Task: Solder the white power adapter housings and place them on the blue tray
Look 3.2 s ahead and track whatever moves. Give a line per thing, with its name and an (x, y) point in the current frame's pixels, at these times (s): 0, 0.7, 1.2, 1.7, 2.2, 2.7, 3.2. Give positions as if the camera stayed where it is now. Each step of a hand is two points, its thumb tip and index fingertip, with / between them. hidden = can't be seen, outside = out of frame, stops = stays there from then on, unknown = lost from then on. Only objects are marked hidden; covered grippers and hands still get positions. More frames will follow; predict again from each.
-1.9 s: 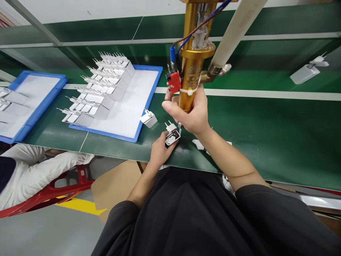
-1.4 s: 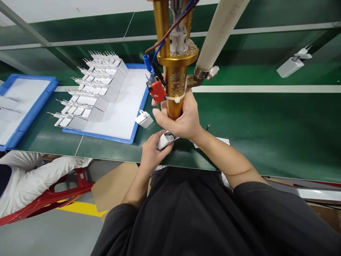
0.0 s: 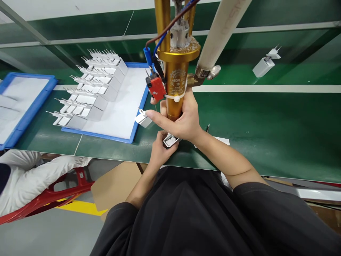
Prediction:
gold dispensing gun with red switch: (176, 84) (176, 85) (180, 78) (183, 74) (183, 73) (183, 73) (185, 68)
white power adapter: (170, 140) (174, 141) (172, 134) (172, 133) (172, 133) (171, 132) (171, 127)
left hand: (177, 143)/(170, 136) (184, 141)/(175, 135) (177, 139)/(172, 131) (170, 141)/(170, 133) (170, 140)/(171, 131) (171, 134)/(167, 127) (172, 130)/(172, 117)
right hand: (147, 114)/(155, 101) (157, 112)/(159, 104) (158, 106)/(162, 96) (167, 99)/(170, 89) (165, 101)/(171, 89) (165, 100)/(171, 88) (165, 95)/(169, 85)

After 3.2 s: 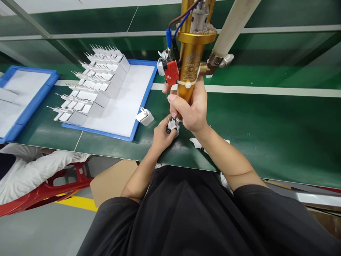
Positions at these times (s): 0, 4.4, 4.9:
gold dispensing gun with red switch: (190, 68) (204, 53) (207, 50)
white power adapter: (172, 127) hidden (142, 118)
white power adapter: (161, 66) (161, 57) hidden
left hand: (173, 129)/(173, 116) (167, 66)/(162, 62) unknown
right hand: (169, 94)/(173, 85) (187, 71)/(189, 73) (189, 70)/(191, 71)

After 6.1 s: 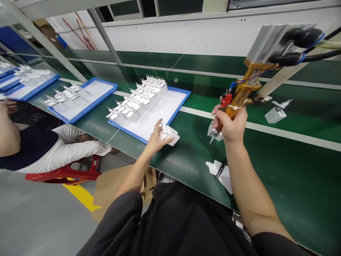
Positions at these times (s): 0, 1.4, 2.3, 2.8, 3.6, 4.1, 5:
gold dispensing gun with red switch: (240, 98) (240, 101) (241, 100) (241, 98) (256, 103) (248, 99) (225, 102)
white power adapter: (166, 133) (120, 123) (118, 121) (119, 119) hidden hidden hidden
white power adapter: (172, 137) (126, 125) (125, 123) (126, 122) hidden hidden hidden
white power adapter: (275, 114) (275, 114) (275, 114) (275, 114) (275, 114) (217, 92) (184, 150)
left hand: (172, 137)/(162, 119) (130, 126)/(112, 112) (128, 126)/(111, 115) (130, 125)/(113, 110) (195, 110)/(194, 100) (214, 105)/(212, 98) (187, 154)/(183, 146)
right hand: (217, 112)/(222, 108) (216, 114)/(223, 110) (216, 114)/(222, 111) (217, 113)/(223, 109) (230, 118)/(228, 119) (228, 115)/(222, 117) (197, 119)/(209, 110)

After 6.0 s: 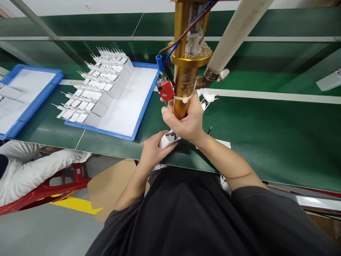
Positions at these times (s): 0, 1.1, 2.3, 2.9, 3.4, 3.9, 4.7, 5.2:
gold dispensing gun with red switch: (184, 84) (186, 87) (196, 70) (200, 67) (198, 68) (198, 64) (243, 66) (245, 73)
white power adapter: (207, 100) (207, 100) hidden hidden hidden hidden (200, 106) (218, 106)
white power adapter: (168, 140) (178, 143) (166, 142) (164, 134) (164, 134) (164, 137) (147, 116) (147, 116)
left hand: (176, 143)/(170, 133) (187, 143)/(179, 135) (170, 140)/(166, 137) (170, 134)/(169, 129) (166, 137)/(165, 124) (169, 140)/(163, 129) (202, 107)/(196, 78) unknown
right hand: (165, 111)/(170, 99) (155, 115)/(167, 106) (173, 92)/(182, 82) (172, 92)/(175, 76) (169, 89)/(174, 79) (171, 85)/(173, 77) (225, 88)/(229, 97) (235, 93)/(245, 101)

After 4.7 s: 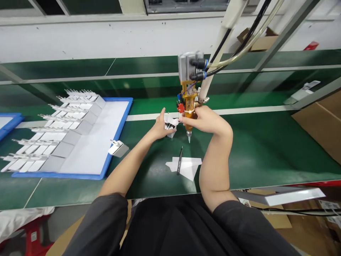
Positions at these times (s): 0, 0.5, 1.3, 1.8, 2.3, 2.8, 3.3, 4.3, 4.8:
gold dispensing gun with red switch: (189, 102) (192, 107) (175, 101) (145, 106) (140, 123) (141, 124) (140, 125) (138, 128) (142, 119)
white power adapter: (171, 131) (186, 130) (209, 128) stops
white power adapter: (172, 119) hidden hidden (195, 127) stops
white power adapter: hidden hidden (144, 160) (133, 169) (132, 175) (130, 175) (131, 175) (140, 173) (130, 176)
right hand: (180, 119)/(188, 124) (189, 122)/(199, 127) (167, 118)/(171, 121) (130, 129)/(138, 120) (116, 150)/(134, 139) (123, 147)/(135, 140) (117, 152)/(136, 144) (121, 153)/(133, 144) (130, 139)/(137, 130)

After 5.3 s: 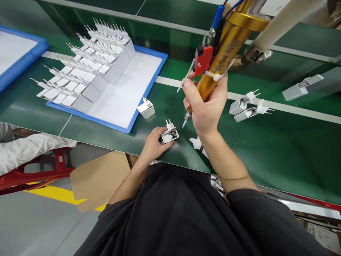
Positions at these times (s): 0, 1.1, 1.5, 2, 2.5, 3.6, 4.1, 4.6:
gold dispensing gun with red switch: (223, 60) (218, 61) (218, 59) (218, 61) (215, 62) hidden (249, 52) (235, 47)
white power adapter: (146, 109) (146, 109) (146, 109) (144, 107) (102, 85) hidden hidden hidden
white power adapter: (169, 135) (170, 135) (158, 113) (152, 111) (113, 93) hidden hidden hidden
white power adapter: (295, 92) (295, 92) (295, 92) (295, 92) (295, 92) (295, 92) (301, 12) (173, 129)
left hand: (173, 141)/(171, 130) (177, 136)/(172, 129) (163, 119)/(157, 109) (157, 114)/(149, 96) (119, 90)/(99, 70) (230, 71)/(234, 55) (208, 78)/(207, 65) (171, 141)/(169, 118)
right hand: (186, 83)/(199, 70) (186, 78)/(191, 73) (187, 78)/(197, 73) (187, 82)/(197, 79) (186, 81)/(194, 77) unknown

